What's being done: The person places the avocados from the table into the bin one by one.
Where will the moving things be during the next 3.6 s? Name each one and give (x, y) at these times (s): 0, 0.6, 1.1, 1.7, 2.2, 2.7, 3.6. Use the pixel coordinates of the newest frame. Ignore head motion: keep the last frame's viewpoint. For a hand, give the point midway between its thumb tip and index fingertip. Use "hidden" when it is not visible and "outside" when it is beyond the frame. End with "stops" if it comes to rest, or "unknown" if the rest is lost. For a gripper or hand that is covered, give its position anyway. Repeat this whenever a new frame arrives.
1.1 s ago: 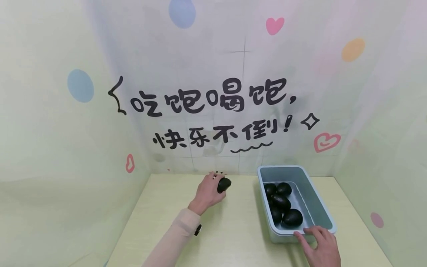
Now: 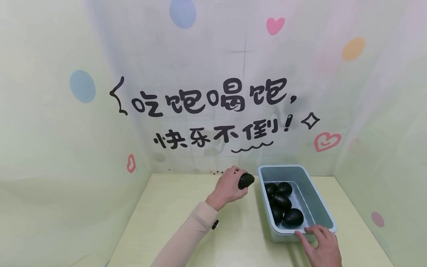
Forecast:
dark green avocado: (246, 181) (270, 184) (281, 187) (296, 187) (305, 225) stops
left hand: (240, 179) (264, 183) (275, 187) (291, 185) (284, 182) (282, 183) (247, 194)

